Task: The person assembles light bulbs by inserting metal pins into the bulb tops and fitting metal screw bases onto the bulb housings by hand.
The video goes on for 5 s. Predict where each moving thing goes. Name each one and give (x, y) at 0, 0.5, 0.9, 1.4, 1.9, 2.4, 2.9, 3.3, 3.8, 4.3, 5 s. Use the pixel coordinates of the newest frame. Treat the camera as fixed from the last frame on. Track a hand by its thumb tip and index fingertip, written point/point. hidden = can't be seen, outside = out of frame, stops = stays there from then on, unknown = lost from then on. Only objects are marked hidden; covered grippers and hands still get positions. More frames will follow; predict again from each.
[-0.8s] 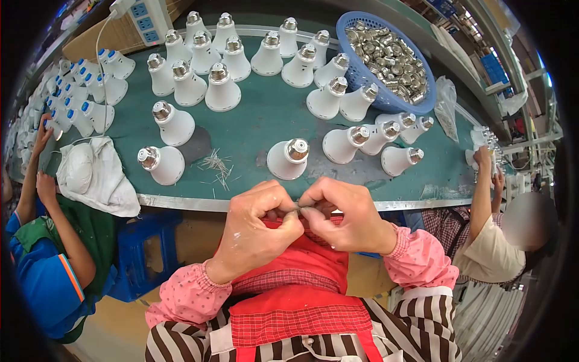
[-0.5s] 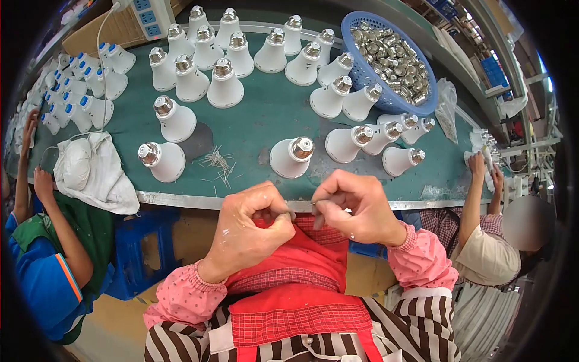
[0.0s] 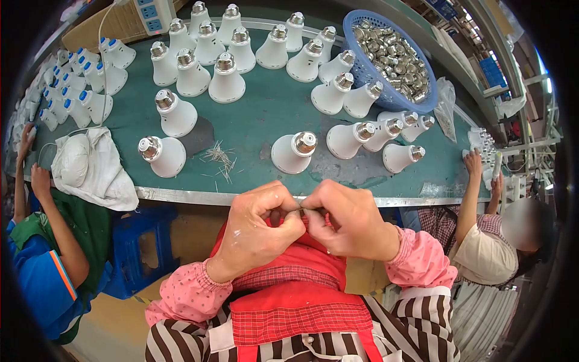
thin metal pin: (300, 209) (304, 209) (312, 203) (314, 203) (310, 194) hidden hidden hidden hidden hidden hidden
left hand: (293, 217)/(289, 218) (292, 219)/(288, 221) (303, 206)/(302, 209) (308, 209)/(307, 212) (305, 199)/(303, 204) (347, 93)/(339, 76) (348, 100)/(340, 84) (347, 101)/(338, 83) (346, 101)/(338, 82) (348, 103)/(337, 85) (345, 109)/(333, 91)
right hand: (313, 212)/(311, 206) (314, 219)/(316, 210) (322, 199)/(323, 199) (321, 202)/(323, 199) (325, 195)/(325, 191) (368, 84)/(371, 79) (357, 86)/(362, 78) (358, 89)/(358, 76) (358, 78)/(358, 75) (353, 76)/(351, 76) (344, 85)/(342, 84)

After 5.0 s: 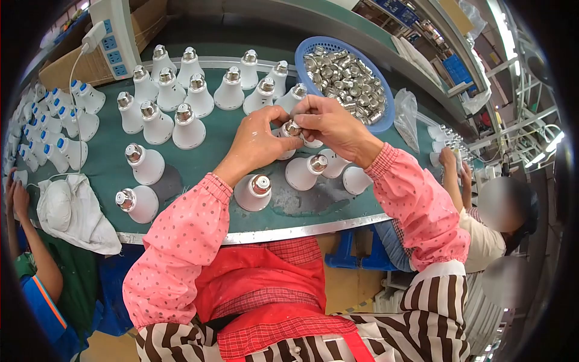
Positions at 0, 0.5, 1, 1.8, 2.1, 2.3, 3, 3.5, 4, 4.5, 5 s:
thin metal pin: hidden hidden hidden (223, 218) (235, 221) (233, 223) (250, 235) (244, 237) (245, 226) (246, 220) hidden
left hand: (299, 144)/(287, 127) (292, 137)/(276, 111) (145, 182)/(153, 181) (215, 222)/(216, 221) (228, 228)/(228, 226) (229, 227)/(228, 230) (238, 241)/(236, 243) (241, 241)/(238, 246) (239, 236)/(245, 234) (240, 226)/(244, 228) (248, 219)/(246, 222)
right hand: (296, 121)/(294, 120) (307, 101)/(305, 100) (214, 220)/(209, 212) (242, 230)/(239, 221) (248, 224)/(250, 219) (245, 228)/(248, 222) (259, 237)/(259, 227) (255, 236)/(252, 232) (254, 227)/(246, 219) (255, 220)/(254, 216) (262, 223)/(260, 221)

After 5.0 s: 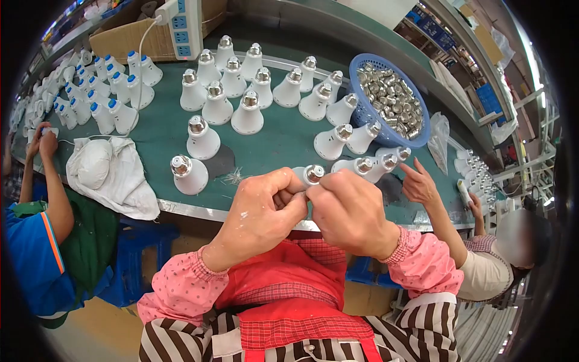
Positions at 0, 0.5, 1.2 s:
white light bulb with metal screw base: (248, 115) (261, 118) (293, 145)
left hand: (305, 199)/(301, 201) (271, 114)/(260, 99) (299, 148)/(293, 130)
right hand: (317, 203)/(320, 198) (316, 127)/(320, 125) (308, 132)/(310, 127)

